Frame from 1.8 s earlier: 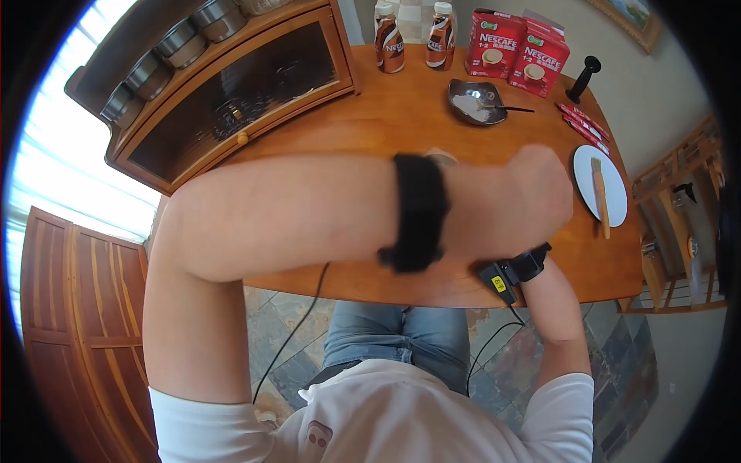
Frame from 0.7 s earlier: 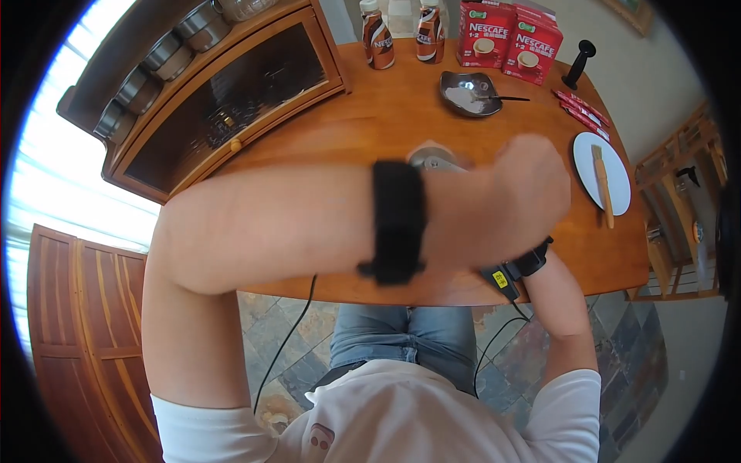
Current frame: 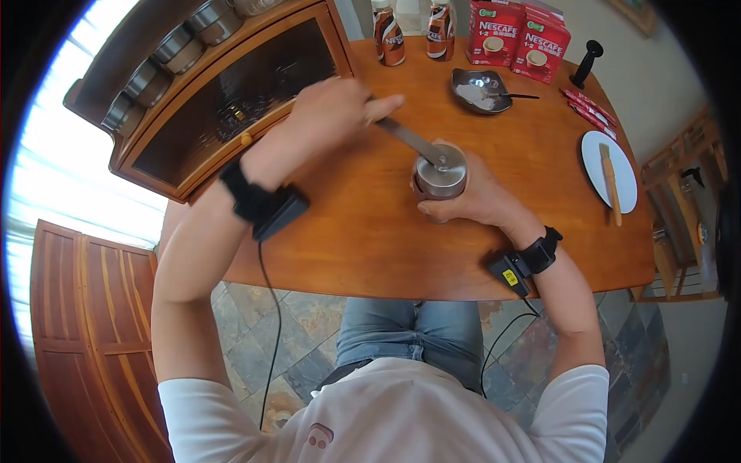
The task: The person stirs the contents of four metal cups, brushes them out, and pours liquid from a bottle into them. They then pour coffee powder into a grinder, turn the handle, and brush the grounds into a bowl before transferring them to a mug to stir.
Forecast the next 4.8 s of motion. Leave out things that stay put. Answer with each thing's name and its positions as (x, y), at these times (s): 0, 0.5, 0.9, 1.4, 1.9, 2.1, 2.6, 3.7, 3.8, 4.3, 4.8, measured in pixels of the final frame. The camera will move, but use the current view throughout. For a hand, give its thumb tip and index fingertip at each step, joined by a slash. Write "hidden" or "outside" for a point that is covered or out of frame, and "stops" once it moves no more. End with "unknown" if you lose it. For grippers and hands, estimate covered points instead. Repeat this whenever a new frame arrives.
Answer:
steel coffee grinder body: (439, 188) (441, 170) (443, 180) (437, 182) (443, 176) (445, 181) (440, 182) (437, 187) (438, 188) (433, 185) (441, 188)
metal crank handle with knob: (403, 135) (461, 168) (412, 188) (448, 125) (462, 180) (411, 182) (453, 127) (433, 127) (456, 134) (449, 191) (419, 128)
left hand: (401, 110)/(359, 118) (550, 218)/(519, 196) (387, 212)/(346, 216) (477, 95)/(440, 91) (487, 260)/(458, 248) (388, 214)/(347, 216) (486, 99)/(454, 93) (450, 93)/(414, 93) (499, 104)/(461, 99) (465, 266)/(443, 260) (417, 93)/(382, 99)
right hand: (422, 208)/(422, 176) (429, 204)/(431, 176) (427, 197)/(425, 165) (421, 202)/(420, 168) (429, 194)/(430, 163) (429, 200)/(427, 165) (424, 198)/(426, 166) (423, 208)/(420, 172) (424, 209)/(421, 175) (421, 204)/(417, 167) (426, 206)/(425, 173)

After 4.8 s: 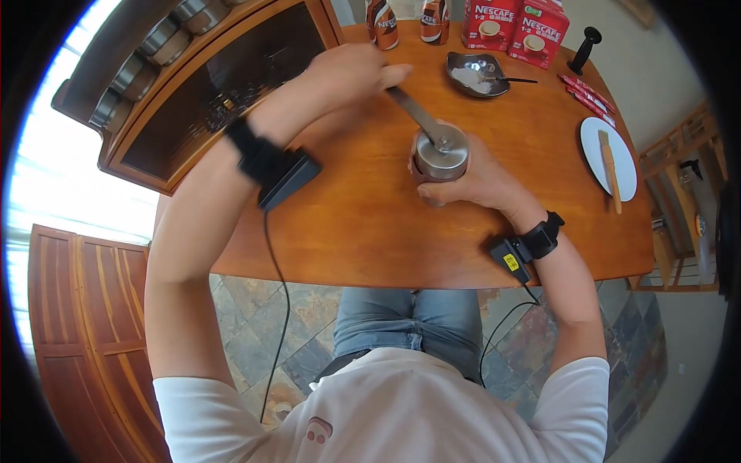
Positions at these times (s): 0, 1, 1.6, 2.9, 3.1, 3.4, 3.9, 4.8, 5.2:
steel coffee grinder body: (438, 172) (437, 164) (442, 143) (419, 144) (415, 145) (451, 151) (460, 143) (439, 151) (429, 154)
metal crank handle with knob: (413, 111) (391, 160) (406, 142) hidden hidden (442, 166) (413, 114) (439, 144) (453, 162)
round steel grinder lid: (441, 150) (439, 141) (448, 119) (423, 134) (419, 136) (451, 128) (462, 122) (443, 131) (434, 135)
left hand: (411, 75)/(375, 82) (357, 186)/(316, 195) (380, 175)/(344, 180) (534, 156)/(506, 133) (522, 208)/(500, 183) (433, 214)/(395, 208) (385, 105)/(336, 116) (533, 160)/(509, 137) (473, 240)/(448, 227)
right hand: (422, 191)/(421, 157) (423, 185)/(417, 143) (418, 152)/(428, 103) (407, 187)/(407, 156) (414, 174)/(418, 143) (426, 158)/(434, 130) (435, 154)/(441, 128) (419, 197)/(418, 169) (417, 165)/(418, 141)

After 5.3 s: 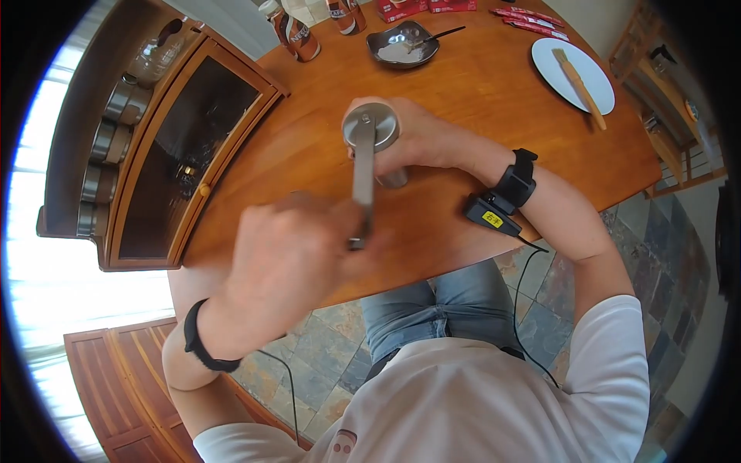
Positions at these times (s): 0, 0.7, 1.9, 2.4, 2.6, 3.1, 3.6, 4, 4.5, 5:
steel coffee grinder body: (381, 154) hidden (372, 164) (362, 147) (376, 161) (373, 162) (368, 157) (375, 163) (373, 164) (362, 155)
metal crank handle with knob: (364, 174) hidden (370, 101) (371, 143) (342, 183) (358, 102) (372, 140) (330, 178) (372, 99) (363, 143)
round steel grinder lid: (370, 127) hidden (364, 144) (364, 134) stops
left hand: (373, 233)/(337, 234) (475, 99)/(446, 90) (394, 56)/(369, 60) (452, 218)/(428, 213) (335, 235)/(300, 242) (361, 59)/(333, 67) (464, 185)/(442, 176) (317, 227)/(286, 233) (392, 56)/(357, 64) (446, 225)/(424, 214)
right hand: (361, 172)/(355, 145) (365, 192)/(357, 162) (357, 185)/(351, 156) (358, 169)/(352, 145) (360, 183)/(351, 149) (358, 184)/(350, 151) (363, 168)/(361, 141) (361, 186)/(350, 153) (359, 188)/(346, 155) (359, 180)/(351, 149)

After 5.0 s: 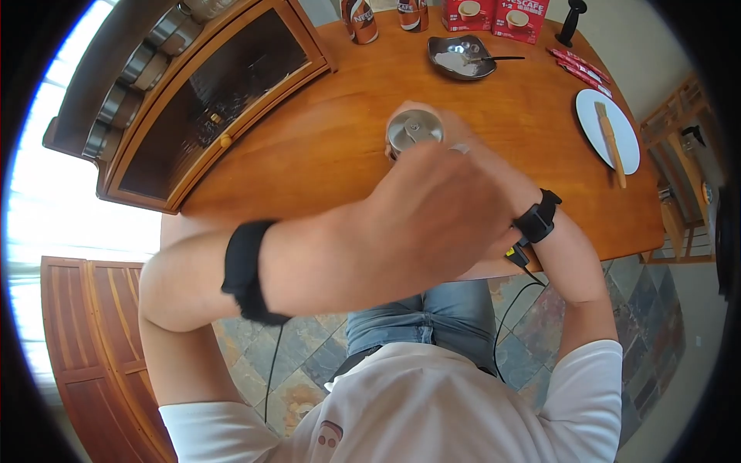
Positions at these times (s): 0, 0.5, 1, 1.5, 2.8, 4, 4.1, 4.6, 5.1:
steel coffee grinder body: (408, 148) (417, 160) (420, 158) (423, 156) (421, 157) (418, 155) (414, 162) (416, 159) (415, 151)
metal crank handle with knob: (420, 137) (373, 118) (382, 140) (393, 170) (376, 155) (402, 173) (377, 168) (439, 97) (418, 142)
left hand: (476, 235)/(461, 219) (347, 99)/(312, 111) (523, 136)/(506, 115) (378, 220)/(342, 213) (351, 201)/(311, 200) (411, 250)/(364, 237) (364, 212)/(324, 208) (465, 64)/(439, 57) (477, 246)/(448, 231)
right hand: (399, 171)/(398, 139) (399, 180)/(394, 145) (415, 175)/(411, 146) (402, 171)/(400, 136) (400, 175)/(397, 139) stops

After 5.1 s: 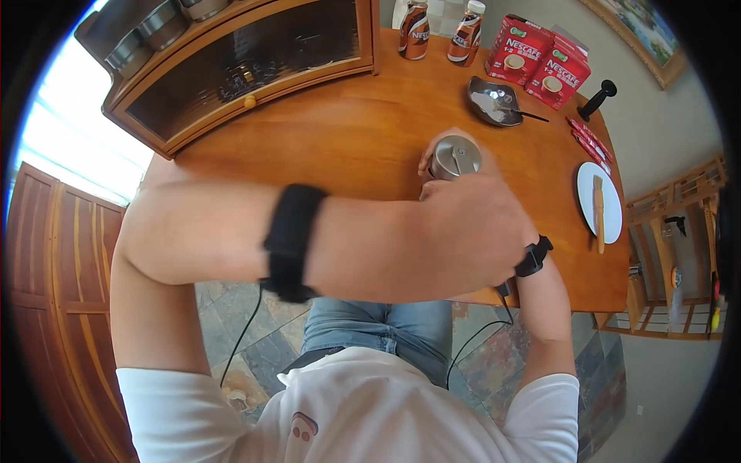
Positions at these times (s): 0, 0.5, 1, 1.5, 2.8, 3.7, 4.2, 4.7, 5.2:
steel coffee grinder body: (446, 172) (442, 182) (442, 182) (443, 182) (445, 169) (438, 177) (441, 185) stops
metal crank handle with knob: (460, 166) (429, 124) (425, 151) (419, 186) (464, 170) (485, 206) (477, 179) (566, 206) (558, 205)
left hand: (483, 268)/(463, 248) (418, 97)/(379, 93) (534, 187)/(533, 177) (399, 225)/(357, 208) (492, 283)/(467, 239) (446, 219)/(458, 138) (451, 206)/(446, 155) (450, 211)/(443, 155) (450, 217)/(445, 158)
right hand: (429, 192)/(432, 158) (426, 190)/(432, 160) (435, 189)/(440, 162) (428, 188)/(432, 159) (428, 177)/(430, 156) (439, 202)/(461, 113) (484, 207)/(490, 181) (565, 216)/(571, 210) (556, 214)/(568, 205)

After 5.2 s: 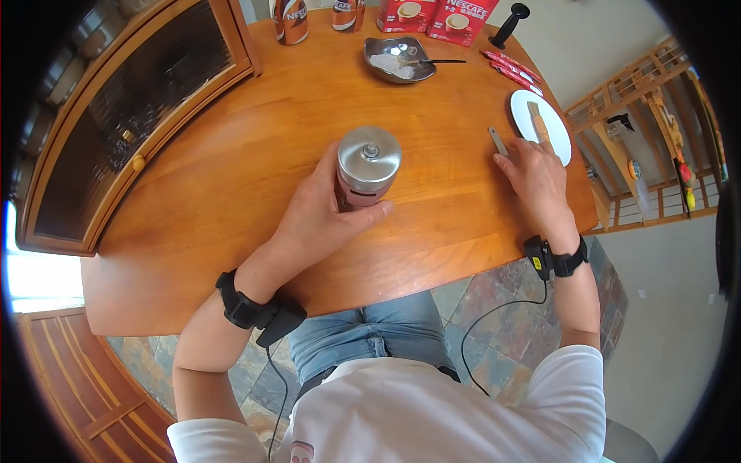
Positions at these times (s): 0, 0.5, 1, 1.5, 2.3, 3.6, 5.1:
steel coffee grinder body: (362, 186) (361, 189) (362, 192) (357, 200) (355, 208) (381, 201) (381, 201)
metal crank handle with knob: (501, 147) (520, 171) stops
round steel grinder lid: (369, 155) (372, 161) (372, 162) (363, 172) (366, 179) (457, 147) (432, 143)
dark bowl with white powder: (398, 60) (398, 60) (398, 59) (419, 121) (410, 190) stops
black-handled spoon: (435, 61) (435, 61) (435, 61) (463, 118) (504, 175) stops
wooden-handled brush: (541, 128) (541, 128) (541, 128) (541, 128) (541, 128) (541, 128) (554, 141)
left hand: (388, 211)/(360, 145) (397, 206)/(370, 148) (396, 212)/(370, 158) (394, 219)/(368, 156) (389, 226)/(374, 166) (467, 180)/(438, 139) (425, 168)/(437, 126)
right hand: (503, 158)/(513, 145) (358, 200)/(357, 123) (430, 66)/(421, 78) (458, 136)/(442, 138) (377, 208)/(393, 154) (441, 174)/(486, 83) (564, 147)/(552, 135)

